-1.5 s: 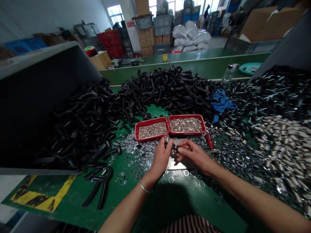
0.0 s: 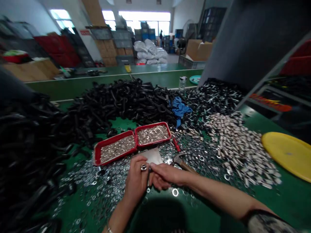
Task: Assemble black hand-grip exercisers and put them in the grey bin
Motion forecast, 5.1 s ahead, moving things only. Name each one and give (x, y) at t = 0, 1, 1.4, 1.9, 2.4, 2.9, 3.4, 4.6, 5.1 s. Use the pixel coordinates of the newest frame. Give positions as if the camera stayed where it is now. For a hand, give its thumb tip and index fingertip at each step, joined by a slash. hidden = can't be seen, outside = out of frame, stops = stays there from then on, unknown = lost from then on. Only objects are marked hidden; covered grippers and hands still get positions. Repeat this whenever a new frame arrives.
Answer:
black hand-grip handle with spring: (147, 175) (153, 166) (146, 170) (146, 170) (148, 170) (149, 171) (154, 171) (154, 176) (158, 184)
black hooked hand-grip handle: hidden hidden hidden hidden hidden hidden hidden (117, 144) (145, 182)
wooden-handled claw hammer: (190, 170) (190, 170) (200, 177) (199, 181) (184, 174) (169, 171) (175, 180) stops
left hand: (146, 166)/(147, 165) (156, 165)/(153, 164) (144, 139)/(146, 141) (143, 146)/(144, 141) (147, 161)/(145, 164) (153, 177)/(145, 157) (162, 183)/(146, 166) (107, 135)/(106, 133) (142, 161)/(148, 165)
right hand: (150, 167)/(149, 187) (160, 171)/(159, 169) (185, 172)/(183, 168) (181, 167)/(183, 167) (175, 169)/(177, 173) (162, 167)/(165, 167) (158, 165)/(159, 170) (151, 157)/(154, 160) (152, 164)/(156, 166)

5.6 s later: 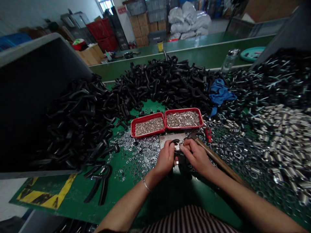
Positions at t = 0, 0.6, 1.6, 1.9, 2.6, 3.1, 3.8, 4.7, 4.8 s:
black hand-grip handle with spring: (185, 162) (182, 169) (175, 157) (175, 157) (175, 157) (174, 157) (175, 156) (178, 157) (179, 157)
black hooked hand-grip handle: (173, 154) (178, 157) (169, 150) (169, 150) (172, 147) stops
wooden-handled claw hammer: (217, 160) (217, 160) (217, 160) (217, 160) (217, 160) (218, 158) (219, 155) (204, 160) (205, 161)
left hand: (173, 144)/(175, 143) (179, 163)/(180, 161) (172, 120)/(172, 121) (174, 118)/(176, 117) (173, 147)/(173, 148) (173, 147)/(173, 148) (174, 148)/(174, 150) (178, 156)/(169, 137) (178, 157)/(169, 137)
right hand: (181, 147)/(184, 148) (181, 162)/(178, 166) (179, 120)/(178, 121) (179, 119)/(178, 119) (184, 140)/(186, 143) (182, 141)/(182, 142) (203, 148)/(202, 144) (193, 159)/(191, 155) (193, 158)/(189, 152)

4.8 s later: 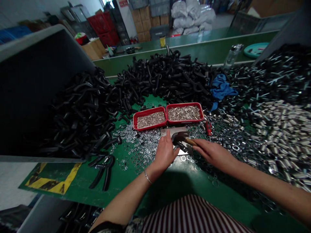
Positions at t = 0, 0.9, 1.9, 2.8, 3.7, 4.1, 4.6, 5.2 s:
black hand-grip handle with spring: (180, 148) (177, 151) (169, 143) (168, 142) (170, 143) stops
black hooked hand-grip handle: (173, 139) (186, 147) (181, 147) (180, 148) (179, 144) (180, 144) (180, 145) (180, 147)
wooden-handled claw hammer: (204, 149) (246, 149) stops
red-handled screwdriver: (208, 129) (206, 126) (188, 127) (176, 133) (178, 135) (195, 129) (208, 131) (208, 130)
left hand: (178, 147)/(171, 129) (178, 146)/(173, 138) (174, 145)/(169, 138) (173, 146)/(169, 138) (174, 146)/(168, 138) (175, 146)/(168, 138) (166, 134)/(167, 133) (169, 137)/(169, 139)
right hand: (193, 147)/(189, 143) (203, 128)/(209, 128) (181, 129)/(182, 130) (169, 137)/(171, 136) (173, 136)/(175, 135) (182, 133)/(180, 131) (208, 128)/(210, 122) (177, 142)/(176, 139)

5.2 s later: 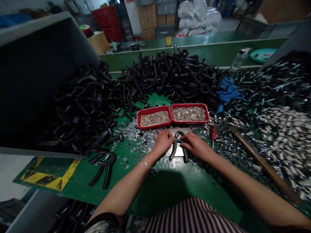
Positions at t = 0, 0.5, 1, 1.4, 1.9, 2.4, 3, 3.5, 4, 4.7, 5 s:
black hand-grip handle with spring: (174, 146) (175, 147) (174, 147) (174, 147) (174, 147) (174, 147) (174, 147) (174, 154) (173, 146) stops
left hand: (173, 137)/(173, 139) (174, 139)/(174, 139) (148, 118)/(149, 118) (150, 118)/(151, 118) (150, 115)/(151, 116) (108, 68)/(112, 71) (175, 140)/(175, 141) (179, 140)/(177, 142) (166, 127)/(168, 127) (156, 114)/(157, 115) (156, 115)/(158, 117)
right hand: (182, 144)/(181, 140) (182, 144)/(181, 139) (168, 121)/(168, 122) (159, 118)/(160, 117) (159, 114)/(157, 115) (242, 55)/(223, 74) (190, 136)/(191, 139) (181, 139)/(181, 141) (178, 142)/(179, 142) stops

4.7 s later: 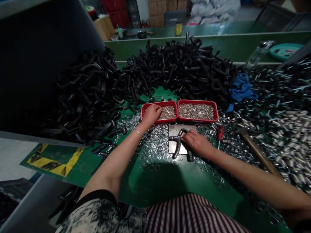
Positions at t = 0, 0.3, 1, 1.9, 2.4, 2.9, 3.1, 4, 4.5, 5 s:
black hand-grip handle with spring: (178, 144) (178, 144) (178, 144) (178, 144) (178, 144) (179, 149) (178, 150) (177, 144) stops
wooden-handled claw hammer: (259, 154) (259, 154) (259, 154) (259, 154) (259, 154) (269, 161) (267, 160) (233, 159) (214, 152) (220, 154)
left hand: (161, 108)/(163, 110) (162, 110)/(163, 112) (161, 112)/(163, 114) (195, 171)/(198, 169) (191, 152)/(191, 152) (184, 138)/(183, 139) (184, 139)/(182, 140) (157, 112)/(157, 113) (161, 109)/(161, 110) (184, 127)/(184, 128)
right hand: (183, 140)/(183, 141) (183, 140)/(183, 141) (182, 142)/(183, 142) (197, 170)/(196, 162) (211, 159)/(203, 155) (255, 153)/(255, 150) (255, 153)/(255, 148) (229, 159)/(228, 165) (203, 148)/(207, 152) (214, 144)/(210, 152)

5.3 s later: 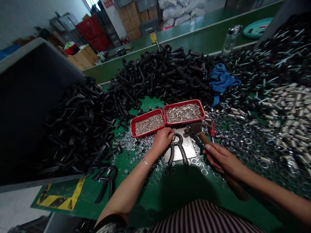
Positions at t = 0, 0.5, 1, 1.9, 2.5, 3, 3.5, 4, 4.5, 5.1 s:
black hand-grip handle with spring: (172, 150) (172, 154) (173, 153) (113, 182) hidden hidden (96, 189) stops
black hooked hand-grip handle: (182, 151) (182, 152) (182, 152) (126, 174) hidden hidden (107, 187) stops
wooden-handled claw hammer: (216, 157) (215, 146) (200, 142) (224, 160) (242, 174) (238, 176) stops
black plastic hand-grip handle: hidden hidden hidden hidden (119, 148) (107, 147) (151, 146) (147, 146) (162, 146) (172, 149)
small metal adjusting screw: hidden hidden hidden hidden hidden hidden (221, 116) (211, 117) (203, 125) (187, 143)
left hand: (174, 133)/(174, 134) (175, 140)/(173, 136) (177, 151)/(177, 147) (120, 176)/(118, 175) (117, 151)/(118, 150) (117, 143)/(118, 140) (150, 149)/(154, 144) (153, 142)/(153, 142) (171, 142)/(171, 139) (184, 146)/(184, 144)
right hand: (206, 146)/(204, 153) (204, 140)/(206, 147) (190, 136)/(197, 140) unknown

